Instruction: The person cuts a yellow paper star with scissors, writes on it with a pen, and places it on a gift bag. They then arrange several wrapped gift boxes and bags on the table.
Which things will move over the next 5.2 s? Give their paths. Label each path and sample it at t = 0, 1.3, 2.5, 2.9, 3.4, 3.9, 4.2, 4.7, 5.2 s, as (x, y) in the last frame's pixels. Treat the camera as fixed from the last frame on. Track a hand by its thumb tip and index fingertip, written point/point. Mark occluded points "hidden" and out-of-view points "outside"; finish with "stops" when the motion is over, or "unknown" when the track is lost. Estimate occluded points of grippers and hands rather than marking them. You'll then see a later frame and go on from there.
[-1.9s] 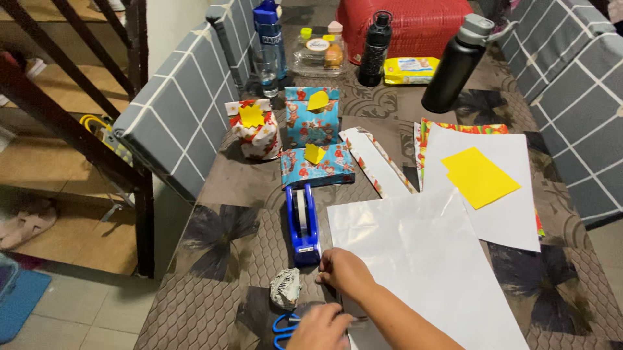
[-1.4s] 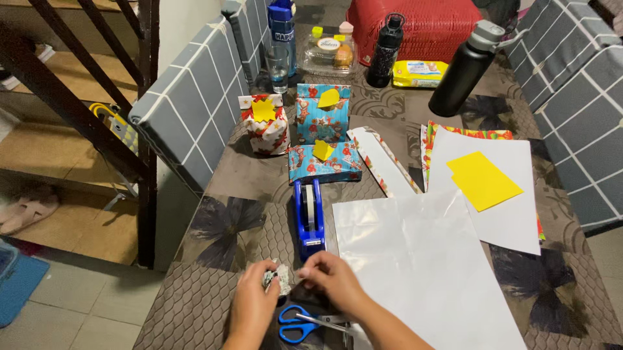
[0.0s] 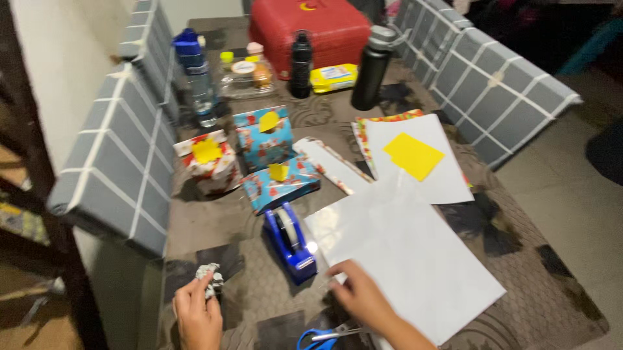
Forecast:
crumpled paper ball: (209, 279) (227, 258) stops
narrow strip of wrapping paper: (333, 165) (390, 115) (394, 246) (394, 246) (394, 246) hidden hidden hidden hidden
large white-backed poinsettia wrapping sheet: (407, 258) (407, 258) (387, 242) (388, 236) (390, 235) (394, 229) (430, 237) (426, 246) (428, 247)
stack of wrapping papers with yellow sheet: (414, 157) (414, 157) (414, 157) (408, 161) (449, 141) (490, 168) (420, 250) (413, 251) (411, 253)
left hand: (215, 298)/(212, 277) (332, 302)/(318, 284) (340, 282)/(319, 260) (335, 268)/(311, 250) (337, 275)/(312, 258) (366, 271)/(340, 243) (356, 269)/(345, 244) (373, 268)/(347, 249) (366, 264)/(338, 248)
right hand: (334, 287)/(333, 275) (399, 132)/(401, 126) (441, 230)/(449, 212) (431, 158)/(455, 152) (476, 140)/(476, 130) (536, 165)/(523, 152) (454, 243)/(447, 224) (455, 231)/(470, 219) (454, 243)/(471, 232)

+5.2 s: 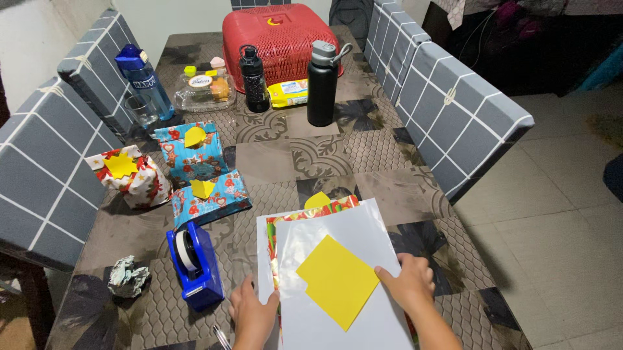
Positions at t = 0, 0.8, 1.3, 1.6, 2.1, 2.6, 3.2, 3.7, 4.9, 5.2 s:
large white-backed poinsettia wrapping sheet: (331, 280) (302, 281) (292, 275) (291, 275) (305, 267) (287, 257) (311, 256) (316, 245) (314, 236) (317, 233)
stack of wrapping papers with yellow sheet: (336, 282) (297, 292) (292, 288) (292, 289) (298, 277) hidden hidden hidden hidden hidden
yellow paper heart: (317, 200) (317, 200) (318, 198) (321, 191) (289, 267) hidden hidden hidden hidden hidden
blue-handled scissors: hidden hidden hidden hidden hidden hidden hidden outside (274, 262) (317, 239)
silver pen: (221, 337) (221, 337) (221, 337) (221, 337) (221, 337) (221, 337) (221, 337) (221, 337) (276, 230) (278, 229)
left hand: (278, 292)/(250, 273) (257, 312)/(246, 298) (255, 316)/(241, 300) (253, 314)/(245, 301) (262, 294)/(266, 286) (280, 264)/(284, 260) (302, 263)/(297, 247) outside/(202, 328) (281, 249)/(276, 236) (318, 223)/(297, 202)
right hand: (381, 275)/(404, 262) (334, 243)/(331, 243) (317, 212)/(334, 198) (316, 202)/(327, 189) (344, 253)/(354, 241) (273, 312)/(276, 281) (322, 264)/(319, 250) (315, 238)/(332, 217) (319, 288)/(307, 265) (333, 284)/(333, 273)

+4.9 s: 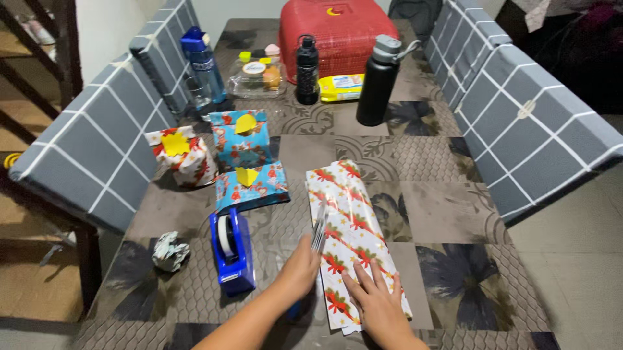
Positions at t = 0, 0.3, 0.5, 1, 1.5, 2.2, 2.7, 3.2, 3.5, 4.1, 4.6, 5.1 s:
blue-handled scissors: (311, 262) (355, 245) (354, 223) (355, 246) stops
silver pen: (319, 231) (322, 230) (323, 230) (326, 228) (326, 228) (313, 263) (337, 241) (347, 232) hidden hidden hidden hidden
blue tape dispenser: (232, 251) (232, 251) (232, 251) (232, 251) (231, 251) (392, 272) (378, 215) (371, 206) (367, 197) stops
white and red gift bag with yellow star: (183, 157) (183, 157) (183, 157) (183, 157) (183, 157) (183, 157) (183, 157) (183, 157) (183, 157) (183, 157) (187, 156) (197, 162)
flat blue wrapped gift box with yellow tag: (252, 187) (252, 187) (252, 187) (252, 187) (252, 187) (252, 187) (252, 187) (252, 187) (252, 187) (252, 190) (300, 262) (315, 296)
left hand: (320, 250)/(315, 236) (358, 229)/(339, 204) (373, 237)/(351, 216) (296, 260)/(300, 246) (214, 301)/(220, 292) (299, 247)/(307, 243) (342, 221)/(345, 216) (344, 231)/(347, 220) (288, 206)/(290, 202) (173, 182)/(157, 159) (182, 167)/(177, 144) (185, 150)/(192, 148)
right hand: (353, 298)/(344, 271) (367, 295)/(368, 284) (382, 291)/(381, 281) (304, 277)/(317, 249) (223, 286)/(242, 261) (370, 299)/(402, 291) (367, 237)/(393, 224) (359, 232)/(383, 212) (350, 211)/(376, 193) (267, 199)/(260, 157) (299, 251)/(297, 221) (261, 122)/(264, 118)

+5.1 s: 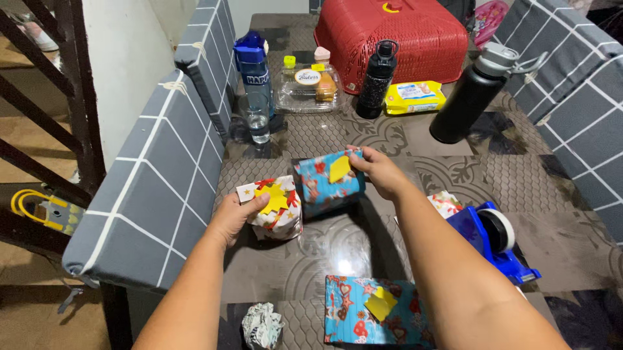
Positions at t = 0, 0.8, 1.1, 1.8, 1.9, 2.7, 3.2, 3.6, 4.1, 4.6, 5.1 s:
crumpled paper ball: (262, 326) (262, 326) (267, 317) (279, 296) (291, 273) (340, 271) stops
large white-backed poinsettia wrapping sheet: (462, 243) (462, 243) (462, 243) (472, 270) (474, 277) (491, 302) stops
white and red gift bag with yellow star: (274, 208) (326, 298) (325, 311) (325, 311) (325, 311) (321, 298) (296, 333) (299, 347) (305, 331) outside (302, 340)
blue gift bag with yellow heart: (330, 180) (409, 313) (417, 343) outside stops
left hand: (266, 198)/(268, 192) (323, 295)/(328, 282) (313, 319)/(302, 291) (286, 306)/(283, 271) (295, 291)/(293, 257) (259, 280)/(282, 267) outside outside outside outside outside
right hand: (351, 157)/(347, 149) (440, 279)/(429, 276) (449, 302)/(440, 299) (473, 337)/(486, 314) (471, 337)/(483, 314) (330, 315)/(335, 303) (314, 323)/(306, 307) outside outside outside outside

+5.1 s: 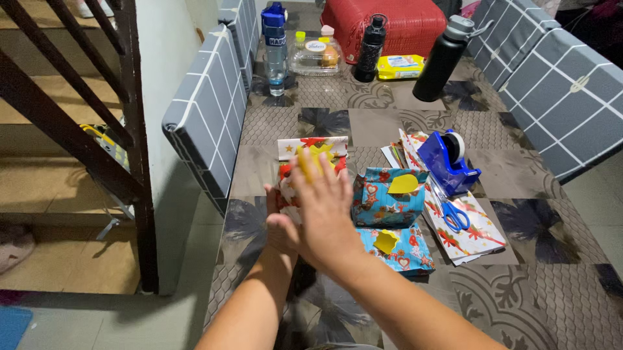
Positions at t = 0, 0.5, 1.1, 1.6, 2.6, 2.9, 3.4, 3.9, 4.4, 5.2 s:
white and red gift bag with yellow star: (310, 180) (306, 168) (309, 166) (314, 164) (307, 190) (296, 195) (288, 187) stops
blue gift bag with yellow heart: (391, 196) (391, 196) (391, 196) (391, 196) (391, 196) (391, 196) (391, 196) (387, 196) (370, 187) (365, 177)
left hand: (263, 187)/(302, 165) (264, 176)/(297, 164) (265, 171)/(298, 155) (284, 190)/(294, 161) (275, 187)/(291, 184) (269, 194)/(273, 191) (264, 216)/(258, 209) (349, 223)/(353, 221) (314, 178)/(361, 175) (306, 195)/(335, 168)
right hand: (271, 220)/(297, 164) (305, 184)/(323, 146) (281, 197)/(292, 150) (262, 217)/(269, 163) (311, 169)/(319, 151) (301, 177)/(307, 160) (295, 177)/(299, 147) (384, 180)/(387, 175) (372, 152)/(370, 146) (306, 222)/(331, 174)

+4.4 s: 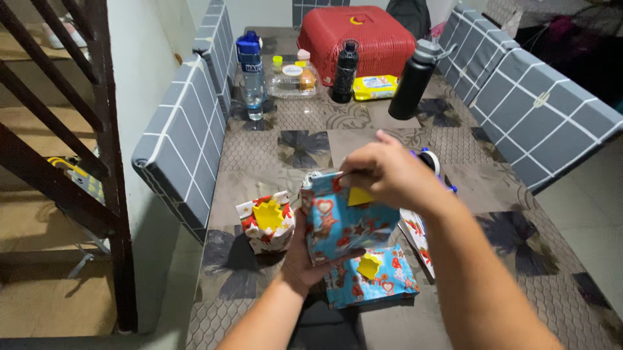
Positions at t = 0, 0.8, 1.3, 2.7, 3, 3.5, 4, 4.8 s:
white and red gift bag with yellow star: (268, 223) (268, 223) (268, 223) (275, 211) stops
blue gift bag with yellow heart: (349, 216) (342, 207) (341, 215) (335, 212) stops
flat blue wrapped gift box with yellow tag: (372, 276) (372, 276) (372, 276) (372, 276) (373, 276) (338, 281) (267, 272) (269, 267)
left hand: (292, 209)/(340, 202) (285, 227)/(313, 197) (293, 211)/(343, 209) (288, 233)/(245, 216) (328, 277)/(318, 269) (290, 259)/(316, 261) (230, 261)/(255, 246) (239, 264)/(258, 248)
right hand: (348, 183)/(345, 176) (283, 258)/(308, 207) (351, 199)/(382, 163) (357, 195)/(360, 185) (404, 236)/(404, 244) (366, 267)/(365, 267) (291, 303)/(297, 252) (277, 273)/(285, 246)

